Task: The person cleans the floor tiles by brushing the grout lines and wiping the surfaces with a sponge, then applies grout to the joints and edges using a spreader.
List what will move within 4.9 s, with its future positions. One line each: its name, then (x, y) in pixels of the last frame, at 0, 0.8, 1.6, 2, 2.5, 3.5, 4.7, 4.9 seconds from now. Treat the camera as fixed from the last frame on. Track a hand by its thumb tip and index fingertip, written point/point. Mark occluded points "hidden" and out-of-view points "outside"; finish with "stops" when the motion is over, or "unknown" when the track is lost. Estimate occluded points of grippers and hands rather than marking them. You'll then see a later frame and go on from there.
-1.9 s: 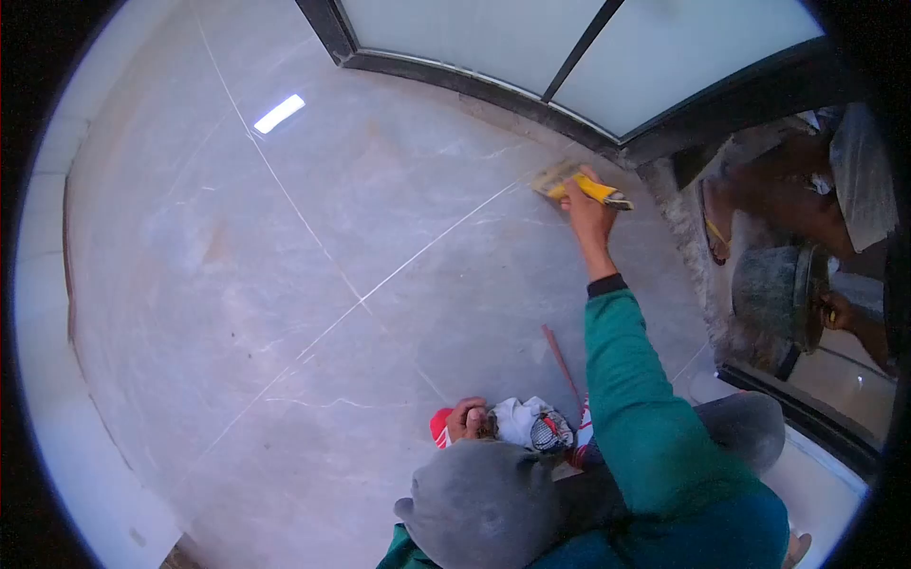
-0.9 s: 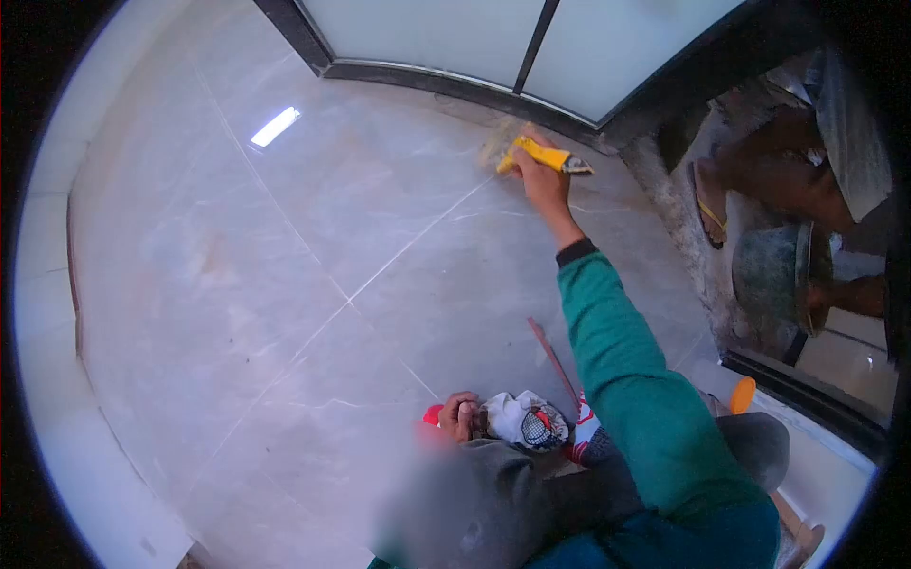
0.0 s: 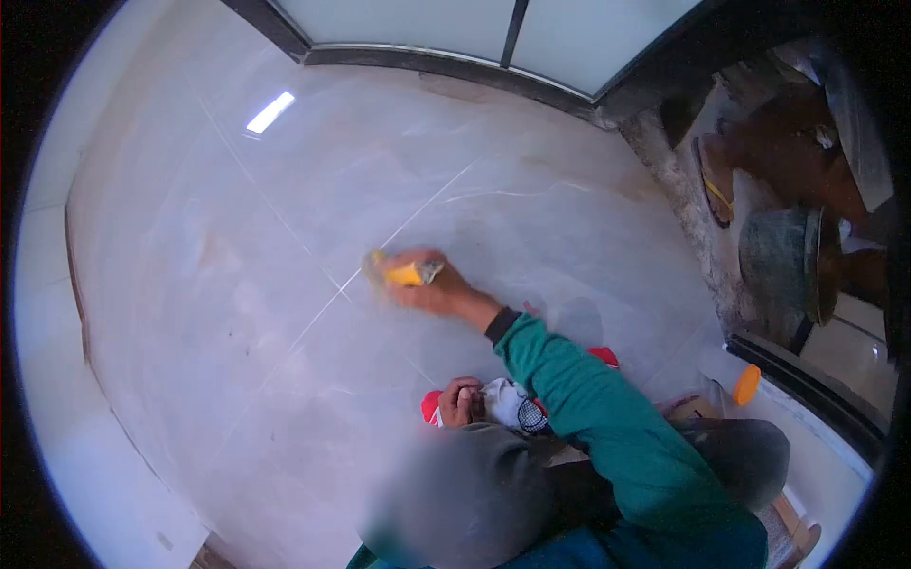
yellow-handled paintbrush: (400, 272) (469, 251) (547, 207) (337, 368) (402, 300) (462, 194) (453, 146) (316, 248)
black rubber grout spreader: (473, 403) (502, 393) (518, 393) (511, 389) (501, 382) (417, 394) (381, 344) (322, 348)
left hand: (466, 386)/(476, 382) (500, 369)/(503, 368) (517, 390)/(521, 378) (499, 379)/(507, 370) (499, 381)/(506, 366) (411, 391)/(412, 381) (374, 336)/(367, 331) (310, 345)/(310, 345)
right hand: (400, 277)/(394, 259) (462, 264)/(456, 245) (543, 217)/(532, 207) (335, 376)/(327, 370) (400, 317)/(386, 299) (452, 205)/(445, 187) (434, 151)/(445, 126) (305, 256)/(301, 236)

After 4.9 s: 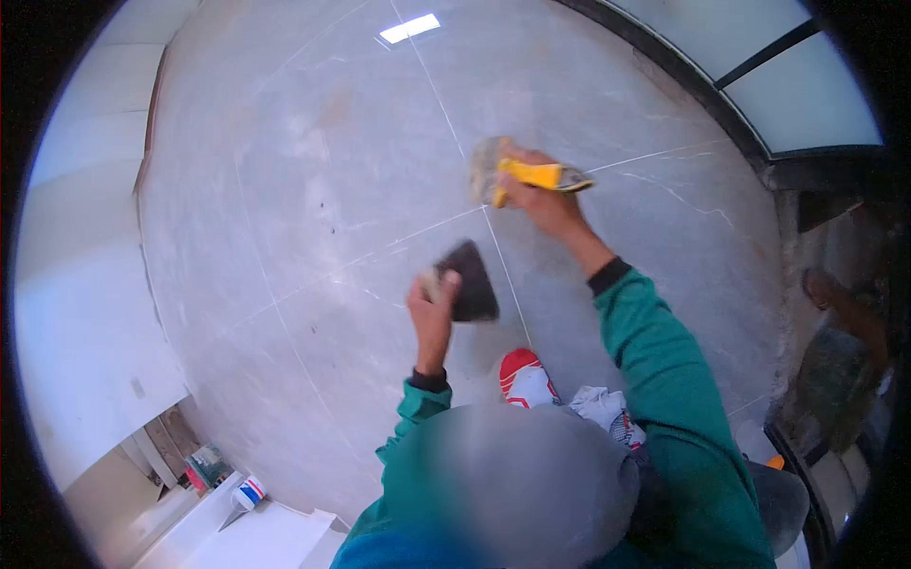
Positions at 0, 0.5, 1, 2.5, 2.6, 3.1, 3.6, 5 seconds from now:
yellow-handled paintbrush: (520, 174) (628, 94) outside (816, 274) (788, 182) (478, 75) (793, 244) (828, 294)
black rubber grout spreader: (465, 283) (564, 358) hidden (615, 120) (528, 92) (521, 335) (569, 371) (568, 373)
left hand: (455, 275)/(449, 273) (560, 359)/(545, 360) (569, 367)/(557, 362) (624, 116)/(615, 100) (530, 81)/(515, 73) (519, 341)/(507, 348) (566, 371)/(549, 366) (570, 368)/(552, 359)
right hand: (505, 174)/(505, 151) (619, 81)/(619, 85) outside (816, 277)/(815, 263) (777, 177)/(777, 170) (470, 72)/(472, 69) (782, 241)/(782, 237) (815, 287)/(820, 275)

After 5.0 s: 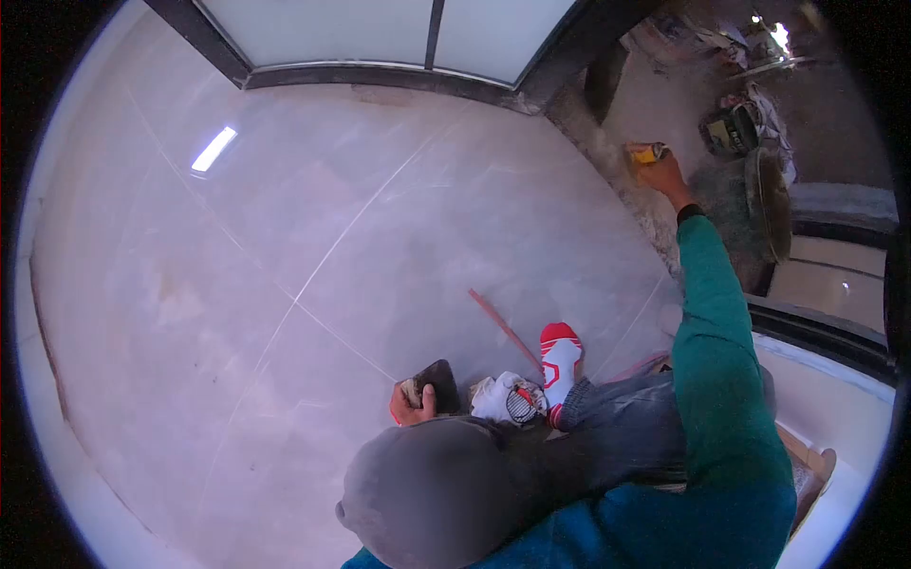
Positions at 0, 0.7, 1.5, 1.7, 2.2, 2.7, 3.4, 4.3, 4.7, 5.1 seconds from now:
yellow-handled paintbrush: (643, 155) (708, 201) (645, 279) (679, 241) (576, 226) (516, 254) (516, 254) (583, 128) (588, 188) (599, 247)
black rubber grout spreader: (434, 387) (435, 385) (429, 388) (432, 383) (445, 332) (583, 259) hidden (426, 316) (416, 330) (386, 357)
left hand: (431, 382)/(415, 384) (431, 382)/(417, 382) (423, 382)/(412, 381) (422, 375)/(411, 373) (433, 326)/(429, 318) (547, 299)/(552, 282) (529, 309)/(513, 276) (437, 326)/(426, 303) (418, 325)/(407, 298) (385, 356)/(386, 325)
right hand: (625, 160)/(625, 146) (697, 203)/(688, 177) (638, 288)/(636, 269) (662, 251)/(664, 235) (570, 243)/(568, 234) (581, 281)/(585, 256) (541, 300)/(540, 278) (577, 132)/(584, 131) (585, 189)/(585, 186) (594, 252)/(602, 243)

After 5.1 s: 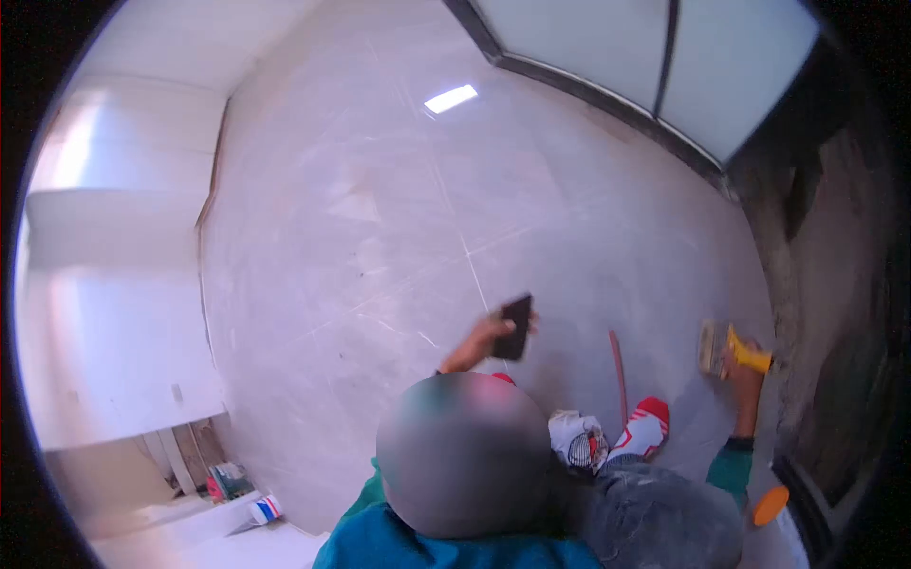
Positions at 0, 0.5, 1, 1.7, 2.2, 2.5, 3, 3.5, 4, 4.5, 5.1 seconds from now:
yellow-handled paintbrush: (733, 351) (694, 328) (623, 232) (643, 303) outside hidden outside outside outside (431, 35) outside
black rubber grout spreader: (512, 327) hidden hidden (385, 386) hidden hidden hidden hidden (177, 75) (271, 33) (284, 24)
left hand: (513, 324)/(529, 304) (491, 388)/(510, 392) (500, 381)/(515, 381) (382, 389)/(401, 390) outside (267, 514)/(285, 518) (144, 327)/(161, 341) (166, 170)/(171, 185) (177, 68)/(187, 77) (271, 32)/(278, 34) (285, 28)/(294, 19)
right hand: (727, 353)/(737, 349) (683, 342)/(686, 316) (621, 247)/(615, 223) (648, 328)/(642, 296) outside unknown

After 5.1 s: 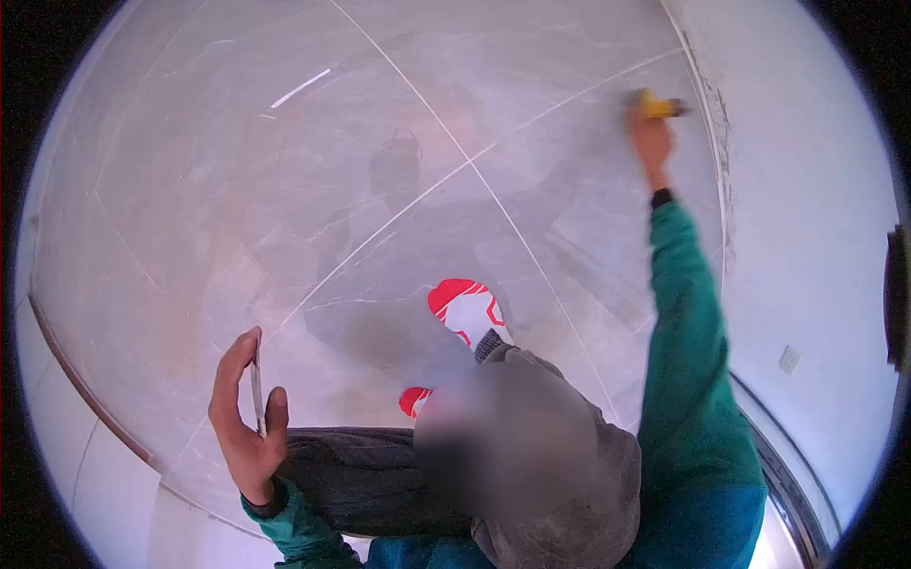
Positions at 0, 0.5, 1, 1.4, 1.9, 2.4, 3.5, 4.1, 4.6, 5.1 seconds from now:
yellow-handled paintbrush: (653, 107) (633, 103) (285, 253) (322, 300) (298, 42) (165, 378) (180, 349) (185, 179) (186, 111) (173, 328)
black rubber grout spreader: (258, 387) (241, 416) (280, 465) (268, 471) (254, 478) (242, 484) (289, 439) (242, 411) (245, 401) (211, 377)
left hand: (275, 391)/(255, 340) (257, 427)/(232, 383) (287, 479)/(260, 439) (328, 534)/(293, 488) (311, 527)/(282, 506) (263, 496)/(245, 480) (291, 435)/(287, 431) (246, 414)/(237, 406) (251, 404)/(242, 393) (219, 380)/(205, 363)
right hand: (629, 115)/(639, 124) (614, 101)/(624, 108) (282, 288)/(273, 269) (320, 330)/(302, 294) (283, 66)/(297, 33) (178, 393)/(179, 369) (191, 362)/(191, 357) (196, 208)/(193, 201) (185, 130)/(189, 127) (182, 330)/(180, 326)

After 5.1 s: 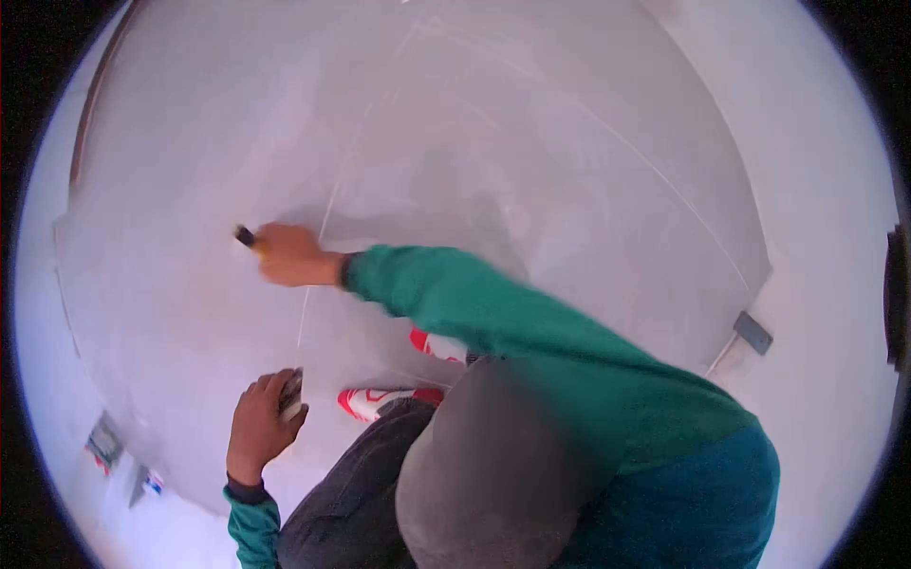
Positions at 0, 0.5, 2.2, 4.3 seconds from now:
yellow-handled paintbrush: (253, 240) (692, 136) (279, 248) (260, 420)
black rubber grout spreader: (290, 395) (265, 424) (282, 484) (358, 521)
left hand: (303, 411)/(293, 373) (279, 436)/(262, 409) (291, 486)/(275, 472) (364, 520)/(351, 516)
right hand: (265, 263)/(263, 247) (672, 131)/(682, 143) (287, 271)/(282, 254) (280, 429)/(283, 416)

